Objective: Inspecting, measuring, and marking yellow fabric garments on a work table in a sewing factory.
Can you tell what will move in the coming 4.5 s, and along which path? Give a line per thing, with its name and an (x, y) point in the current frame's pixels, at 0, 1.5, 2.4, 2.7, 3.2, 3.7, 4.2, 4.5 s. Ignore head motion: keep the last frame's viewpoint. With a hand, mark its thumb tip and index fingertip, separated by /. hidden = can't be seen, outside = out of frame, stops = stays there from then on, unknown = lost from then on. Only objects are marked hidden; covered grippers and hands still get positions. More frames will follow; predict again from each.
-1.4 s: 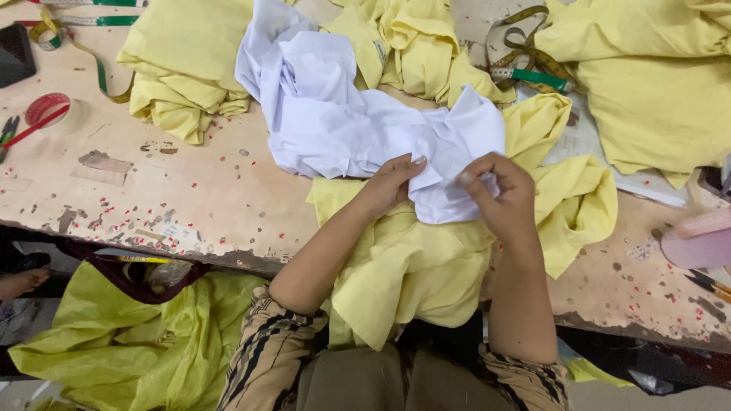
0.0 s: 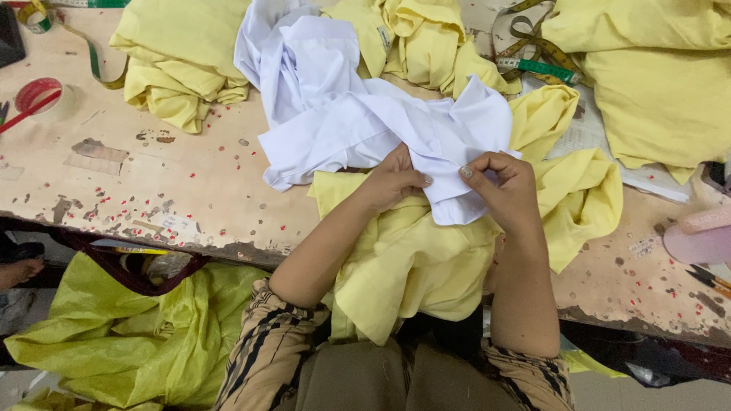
white garment: (365, 123) (366, 119) (350, 117) (346, 118) (336, 105) (344, 125) (207, 117) (211, 129)
left hand: (431, 182)/(434, 138) (423, 188)/(437, 152) (398, 146)/(399, 129) (387, 143)/(402, 121) (370, 126)/(333, 97) (359, 120)/(345, 99) (189, 107)/(172, 121) (382, 127)/(374, 84)
right hand: (464, 171)/(468, 178) (462, 192)/(429, 177) (393, 224)/(400, 205) (407, 187)/(420, 174) (492, 146)/(523, 107) (459, 162)/(480, 126) (462, 158)/(477, 126) (472, 154)/(481, 129)

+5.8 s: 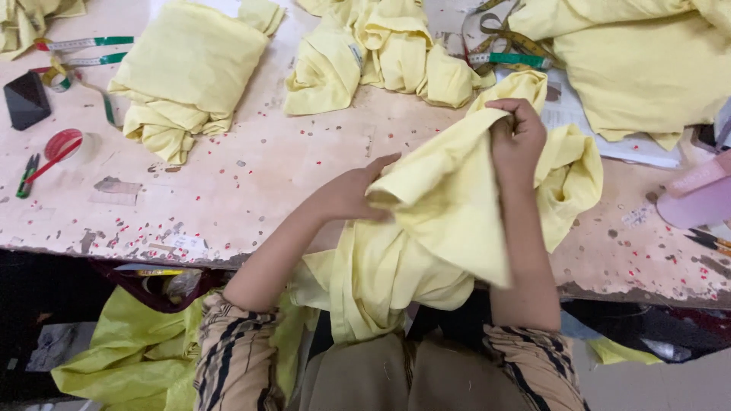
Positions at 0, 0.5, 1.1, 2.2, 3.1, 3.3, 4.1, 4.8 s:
yellow trousers: (428, 217) (403, 206) (410, 208) (401, 210) (393, 224) (392, 224) (399, 234) (406, 236)
left hand: (388, 218)/(396, 156) (358, 208)/(344, 152) (386, 223)/(364, 210) (342, 197)/(323, 187) (336, 244)/(294, 219) (372, 232)/(372, 232) (351, 271)/(361, 267) (337, 265)/(339, 265)
right hand: (503, 122)/(490, 99) (507, 178)/(520, 142) (485, 181)/(486, 134) (403, 262)/(400, 260) (406, 237)/(404, 240) (407, 234)/(402, 238) (419, 257)/(425, 225) (462, 199)/(449, 204)

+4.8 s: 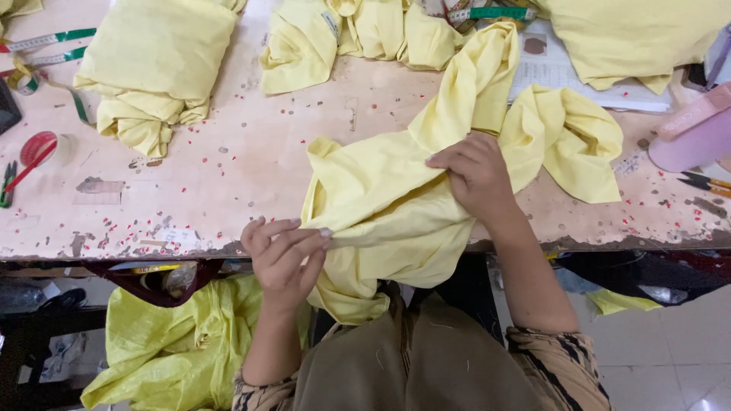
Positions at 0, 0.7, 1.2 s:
right hand: (446, 161)/(434, 167) (446, 202)/(440, 195) (444, 206)/(429, 195)

